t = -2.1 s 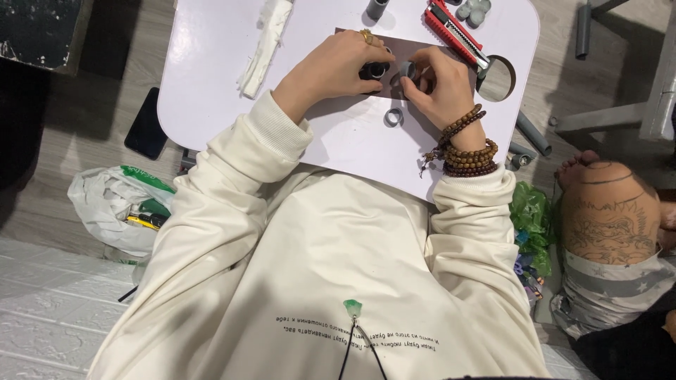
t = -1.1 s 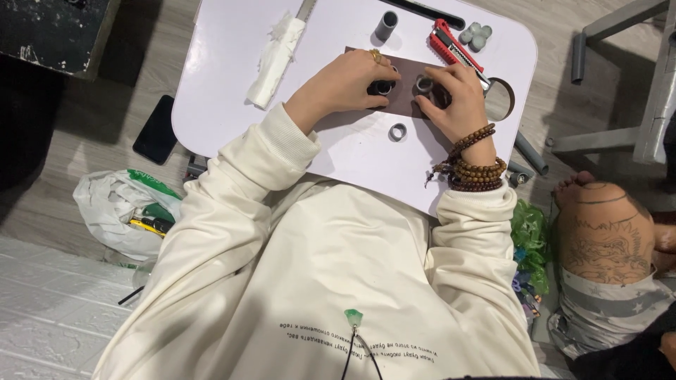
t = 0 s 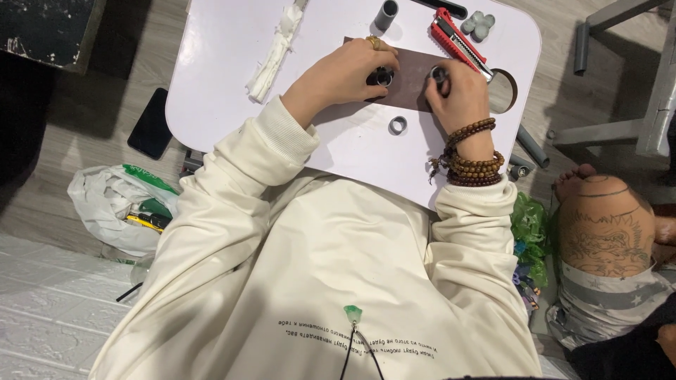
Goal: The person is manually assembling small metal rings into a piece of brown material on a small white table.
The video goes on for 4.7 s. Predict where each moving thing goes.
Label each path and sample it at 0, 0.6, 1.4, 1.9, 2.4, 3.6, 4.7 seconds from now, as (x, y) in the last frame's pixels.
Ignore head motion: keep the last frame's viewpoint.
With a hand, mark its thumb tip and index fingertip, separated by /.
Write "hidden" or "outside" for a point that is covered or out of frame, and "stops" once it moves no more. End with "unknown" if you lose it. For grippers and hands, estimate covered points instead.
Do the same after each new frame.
short grey pipe ring: (438, 74) (451, 76) (473, 69) (446, 84) (414, 83) (405, 83) (409, 86)
right hand: (434, 81)/(436, 68) (445, 82)/(451, 69) (468, 74)/(470, 54) (438, 83)/(437, 64) (414, 94)/(413, 73) (404, 92)/(404, 75) (408, 94)/(409, 74)

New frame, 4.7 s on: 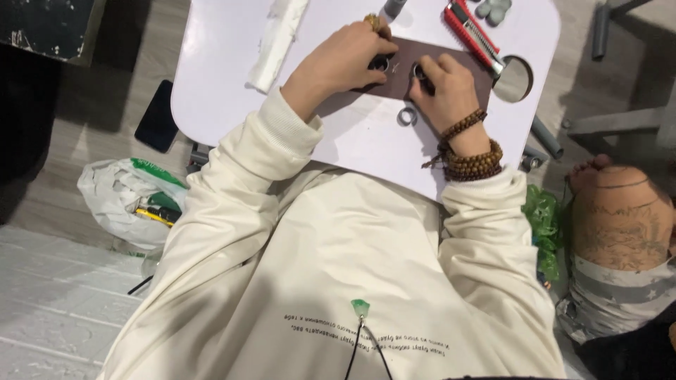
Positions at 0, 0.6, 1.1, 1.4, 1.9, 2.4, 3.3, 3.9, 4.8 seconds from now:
short grey pipe ring: (419, 72) (425, 70) (423, 73) (424, 73) (428, 71) (433, 67) (433, 66) stops
cluster of grey pipe rings: (380, 63) (387, 61) (403, 75) (407, 72) (409, 70) (408, 68) (405, 71) stops
left hand: (377, 77)/(392, 50) (383, 75)/(396, 51) (396, 96)/(421, 57) (402, 90)/(414, 59) (407, 89)/(415, 54) (406, 82)/(412, 50) (403, 84)/(410, 52) (414, 92)/(413, 55) (427, 78)/(430, 55)
right hand: (418, 81)/(420, 60) (424, 79)/(426, 59) (424, 84)/(425, 63) (425, 84)/(428, 64) (426, 82)/(430, 62) (432, 75)/(432, 57) stops

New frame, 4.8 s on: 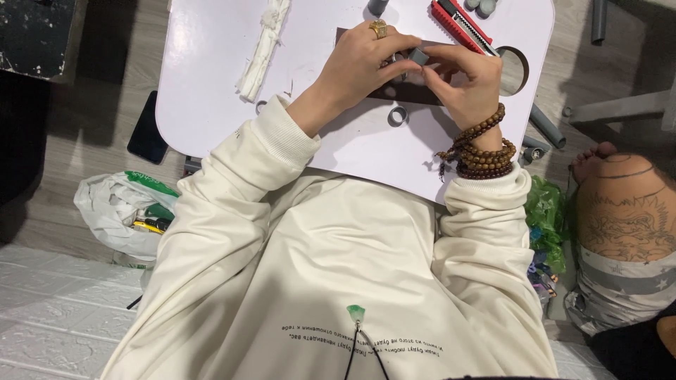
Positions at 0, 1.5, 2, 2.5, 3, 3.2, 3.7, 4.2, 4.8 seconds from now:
short grey pipe ring: (418, 57) (426, 54) (427, 54) (425, 58) (424, 54) (425, 58) (430, 57) (430, 61) (434, 65)
left hand: (418, 69)/(420, 44) (413, 58)/(418, 46) (411, 56)/(418, 47) (411, 60)/(421, 48) (411, 60)/(421, 45) (413, 64)/(428, 46) (405, 56)/(412, 43) (398, 86)/(409, 47) (397, 87)/(406, 49)
right hand: (423, 69)/(425, 48) (429, 64)/(434, 44) (433, 67)/(436, 41) (435, 63)/(428, 51) (423, 69)/(429, 46) (445, 47)/(429, 45) (442, 52)/(432, 51) (438, 54)/(436, 54) (440, 60)/(443, 62)

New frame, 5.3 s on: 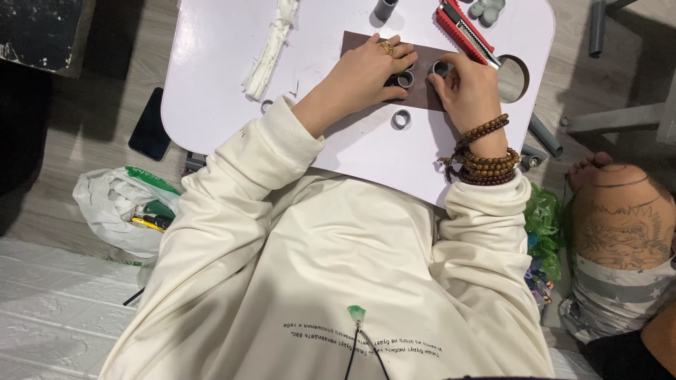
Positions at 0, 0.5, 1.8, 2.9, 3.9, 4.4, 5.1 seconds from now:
short grey pipe ring: (440, 69) (439, 70) (454, 67) (439, 72) (456, 66) (455, 68) (428, 78)
right hand: (434, 78)/(441, 61) (437, 82)/(439, 60) (446, 79)/(452, 69) (438, 86)/(444, 66) (452, 75)/(455, 55) (450, 77)/(458, 63) (424, 86)/(426, 69)

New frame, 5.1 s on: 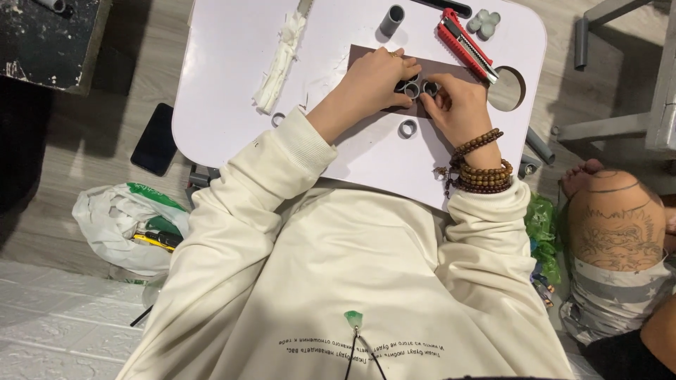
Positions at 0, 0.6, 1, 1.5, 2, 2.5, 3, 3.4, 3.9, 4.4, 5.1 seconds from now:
left hand: (403, 103)/(417, 67) (404, 97)/(414, 67) (404, 99)/(413, 69) (405, 99)/(416, 64) (402, 100)/(415, 64) (394, 96)/(409, 68) (391, 96)/(408, 69) stops
right hand: (426, 96)/(428, 81) (432, 87)/(443, 75) (434, 91)/(439, 77) (430, 91)/(434, 75) (424, 93)/(430, 77) (429, 93)/(435, 81) (430, 92)/(439, 84) (423, 93)/(430, 81) (432, 90)/(441, 78) (435, 93)/(443, 83) (429, 94)/(437, 82)

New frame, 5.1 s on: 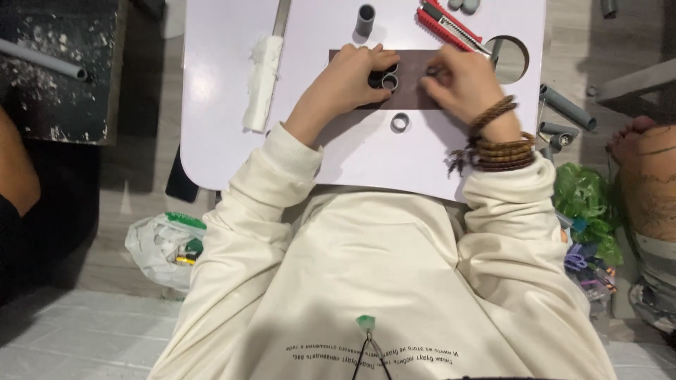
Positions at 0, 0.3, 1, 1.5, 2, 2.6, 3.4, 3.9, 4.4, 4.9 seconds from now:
short grey pipe ring: (433, 72) (414, 76) (425, 73) (415, 81) (416, 80) (415, 79) (424, 72) stops
right hand: (426, 80)/(433, 66) (410, 80)/(419, 71) (419, 79)/(426, 67) (414, 91)/(417, 68) (418, 90)/(420, 71) (416, 92)/(417, 69) (431, 80)/(430, 62) (430, 84)/(424, 69) (433, 87)/(426, 75) (423, 85)/(424, 70)

